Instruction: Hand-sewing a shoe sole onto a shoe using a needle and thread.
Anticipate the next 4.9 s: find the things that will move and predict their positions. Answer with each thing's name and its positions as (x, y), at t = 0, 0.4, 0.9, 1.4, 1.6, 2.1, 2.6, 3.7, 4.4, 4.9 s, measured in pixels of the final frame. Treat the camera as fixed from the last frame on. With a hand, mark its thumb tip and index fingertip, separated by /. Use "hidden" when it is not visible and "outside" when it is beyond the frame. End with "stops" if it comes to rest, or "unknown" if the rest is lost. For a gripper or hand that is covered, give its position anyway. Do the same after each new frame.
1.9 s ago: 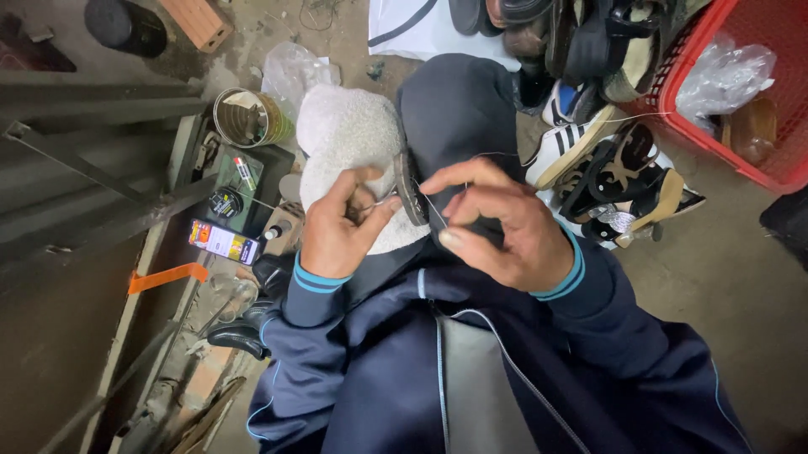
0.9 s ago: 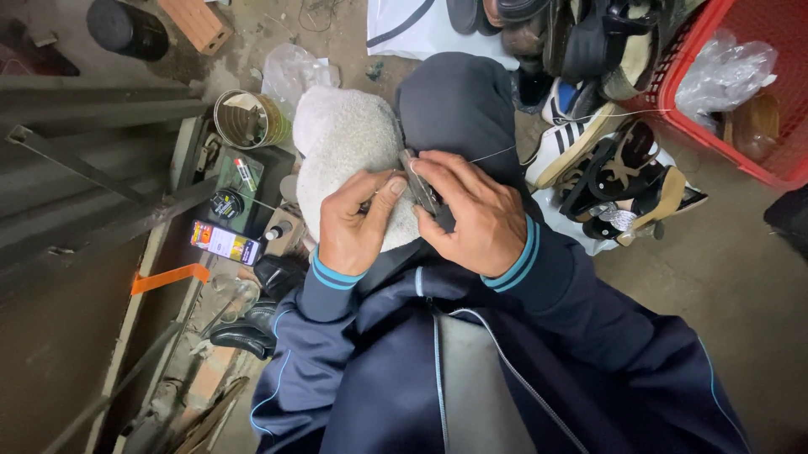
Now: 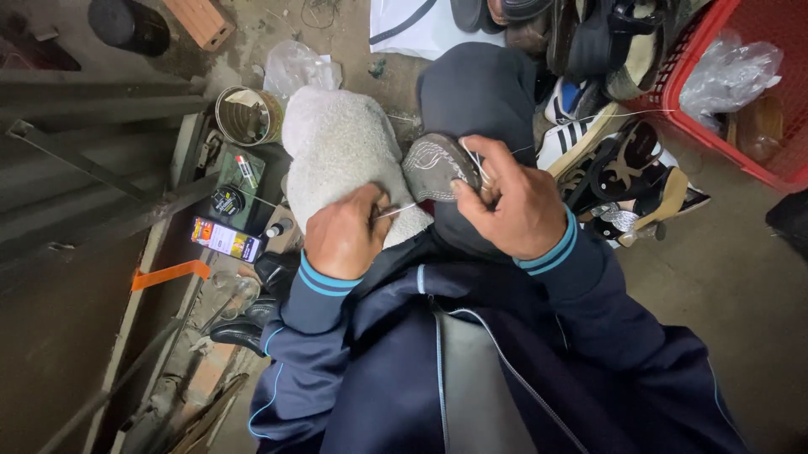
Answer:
dark shoe sole with white stitching: (439, 168) (448, 165) (456, 160) (457, 162) (464, 162) (457, 163) stops
wooden-handled sewing awl: (383, 213) (394, 203) (422, 199) (408, 186) (414, 177) (408, 174) (414, 171) (410, 181) (415, 181) (430, 201)
white sewing thread: (475, 160) (494, 164) (495, 163) (495, 163) (492, 163) (492, 161) (492, 162) (493, 164) stops
left hand: (389, 214)/(379, 212) (410, 186)/(406, 172) (445, 193)/(455, 193) (443, 174)/(450, 171) (450, 165)/(463, 141) (434, 158)/(434, 164) (445, 160)/(440, 159) (434, 167)/(440, 165) (447, 169)/(442, 177) (457, 202)/(457, 203)
right hand: (464, 187)/(466, 145) (477, 180)/(479, 147) (480, 180)/(481, 147) (478, 177)/(480, 146) (478, 176)/(480, 146) (477, 177)/(480, 148) (476, 175)/(480, 144) (476, 177)/(479, 146) (475, 176)/(481, 145) (484, 187)/(487, 153)

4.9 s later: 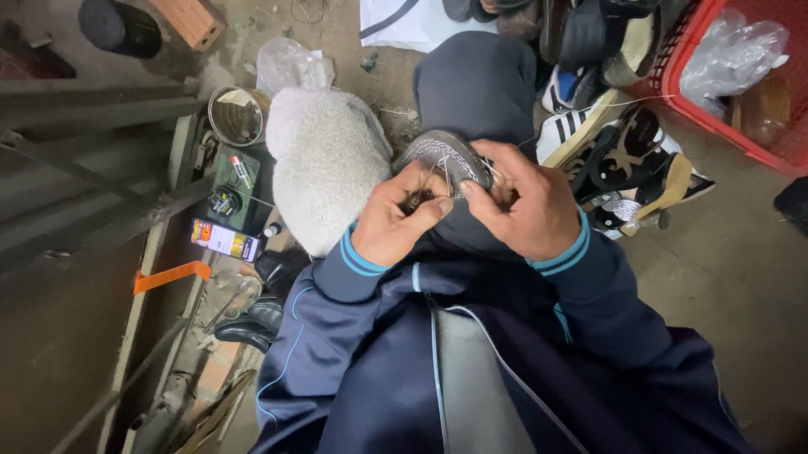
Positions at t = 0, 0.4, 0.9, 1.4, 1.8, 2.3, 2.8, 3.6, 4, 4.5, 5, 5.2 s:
dark shoe sole with white stitching: (446, 160) (446, 163) (447, 161) (449, 161) (450, 162) (458, 168) (460, 168) stops
wooden-handled sewing awl: (419, 199) (420, 199) (423, 199) (425, 198) (425, 197) (404, 210) (385, 191) (412, 208) (415, 214) (418, 217) (412, 211) (410, 210)
white sewing thread: (486, 165) (509, 148) (496, 160) (498, 176) (503, 194) (458, 175) (460, 160) (465, 158) (474, 160) stops
left hand: (447, 200)/(447, 201) (448, 201)/(448, 202) (451, 200)/(448, 207) (449, 198)/(448, 204) (449, 196)/(449, 203) (441, 200)/(439, 202) (386, 196)/(401, 182) (424, 213)/(433, 180) (431, 216)/(439, 190) (441, 214)/(449, 187) (428, 212)/(436, 186) (426, 210)/(434, 185)
right hand: (474, 184)/(476, 149) (559, 137)/(562, 161) (477, 198)/(489, 143) (475, 193)/(502, 167) (475, 193)/(519, 212) (487, 188)/(509, 198) (488, 185)/(509, 171) (493, 184)/(505, 172) stops

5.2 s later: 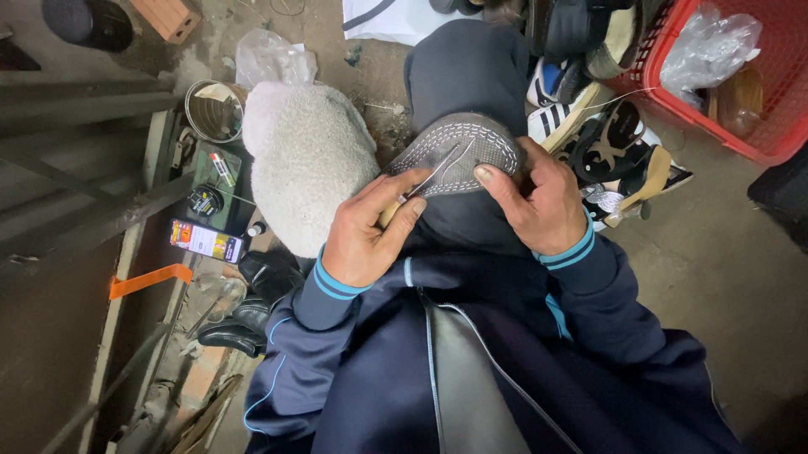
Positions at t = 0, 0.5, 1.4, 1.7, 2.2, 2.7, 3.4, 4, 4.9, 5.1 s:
dark shoe sole with white stitching: (454, 154) (456, 151) (456, 151) (432, 154) (397, 159) (393, 180) (385, 162) (368, 126) (366, 135) (377, 128)
wooden-handled sewing awl: (403, 202) (418, 202) (431, 184) (388, 194) (346, 186) (355, 183) (346, 153) (307, 155) (319, 163) (346, 176)
white sewing thread: (462, 151) (468, 149) (466, 149) (465, 149) (416, 145) (458, 122) (431, 154) (372, 123) (384, 116) (363, 140)
left hand: (418, 202)/(427, 176) (441, 196)/(453, 171) (431, 190)/(450, 169) (384, 194)/(409, 167) (360, 170)/(385, 152) (360, 189)/(362, 182) (353, 148)/(345, 158) (344, 154)/(313, 160) (342, 145)/(340, 136) (349, 174)/(358, 186)
right hand: (486, 168)/(497, 160) (482, 170)/(498, 160) (481, 172)/(500, 161) (436, 175)/(458, 163) (392, 181)/(415, 161) (512, 111)/(533, 73) (470, 180)/(447, 187) (398, 120)/(360, 76) (365, 173)/(362, 88) (381, 159)/(407, 141)

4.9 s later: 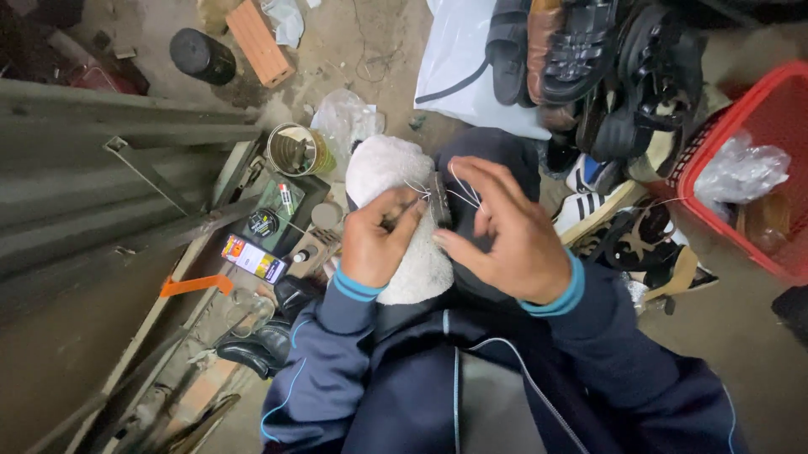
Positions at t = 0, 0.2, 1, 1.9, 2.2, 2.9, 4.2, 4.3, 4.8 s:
dark shoe sole with white stitching: (439, 202) (451, 198) (475, 210) (483, 226) (494, 226) (498, 222) (501, 222) (503, 223) (462, 209)
wooden-handled sewing awl: (395, 217) (420, 234) (438, 217) (456, 264) (490, 260) (500, 234) (505, 227) (504, 229) (429, 220)
white sewing thread: (462, 192) (439, 206) (464, 193) (519, 235) (548, 257) (489, 220) (486, 220) (486, 220) (469, 202)
left hand: (417, 206)/(417, 199) (424, 232)/(428, 243) (457, 214)/(456, 209) (483, 257)/(487, 255) (509, 254)/(516, 256) (480, 253)/(507, 232) (476, 250)/(516, 231) (474, 250)/(514, 232) (411, 222)/(445, 212)
right hand: (442, 236)/(455, 171) (450, 224)/(474, 213) (490, 215)/(511, 233) (505, 265)/(514, 225) (525, 260)/(540, 259) (541, 235)/(534, 229) (521, 244)/(541, 240) (519, 246)/(541, 251) (456, 233)/(471, 215)

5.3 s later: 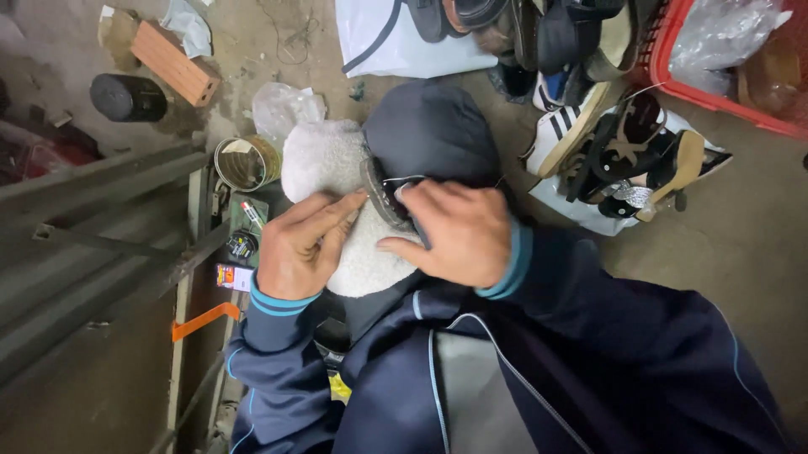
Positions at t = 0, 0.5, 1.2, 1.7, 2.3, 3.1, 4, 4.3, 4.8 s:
wooden-handled sewing awl: (353, 207) (353, 205) (355, 205) (364, 202) (317, 228) (340, 236) (378, 206) (367, 219) (376, 224)
white sewing thread: (407, 179) (412, 176) (382, 205) (397, 190) (387, 190) (392, 201) (395, 191) (428, 172) (424, 178)
left hand: (350, 212)/(367, 195) (344, 212)/(356, 204) (353, 208)/(363, 203) (352, 206)/(369, 201) (346, 218)/(308, 243) (366, 224)/(353, 211) (382, 192)/(382, 190) (389, 208)/(392, 197) (394, 206)/(397, 202)
right hand: (380, 238)/(399, 196) (465, 163)/(466, 160) (421, 228)/(410, 234) (409, 196)/(388, 176) (407, 194)/(386, 181) (399, 246)/(387, 198) (414, 202)/(447, 213) (441, 191)/(457, 187) (419, 220)/(429, 165)

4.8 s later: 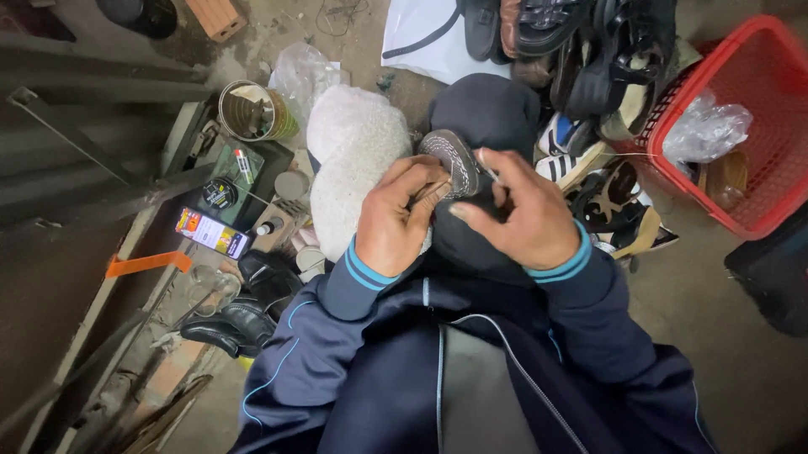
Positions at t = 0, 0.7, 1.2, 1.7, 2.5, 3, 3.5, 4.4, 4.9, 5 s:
dark shoe sole with white stitching: (451, 164) (482, 160) (479, 157) (478, 159) (425, 176) (429, 177) (431, 174) (425, 178) (431, 175) (433, 173)
wooden-handled sewing awl: (423, 194) (443, 180) (486, 162) (465, 174) (402, 167) (409, 170) (411, 170) (345, 212) (389, 213) (398, 213)
white sewing thread: (480, 164) (481, 146) (475, 146) (473, 149) (483, 151) (458, 170) (443, 165) (468, 180) (424, 179) (427, 179)
left hand: (447, 181)/(450, 179) (434, 200)/(449, 167) (455, 184)/(489, 161) (442, 187)/(479, 167) (371, 184)/(404, 166) (410, 172)/(411, 174) (411, 172)/(412, 174) (375, 198)/(368, 208) (413, 202)/(420, 207) (421, 202)/(424, 210)
right hand: (457, 204)/(483, 155) (516, 169)/(529, 185) (513, 176)/(518, 164) (494, 176)/(521, 194) (537, 136)/(559, 129) (492, 187)/(468, 197) (456, 168)/(442, 147) (514, 209)/(490, 215) (438, 190)/(452, 183) (448, 189)/(465, 199)

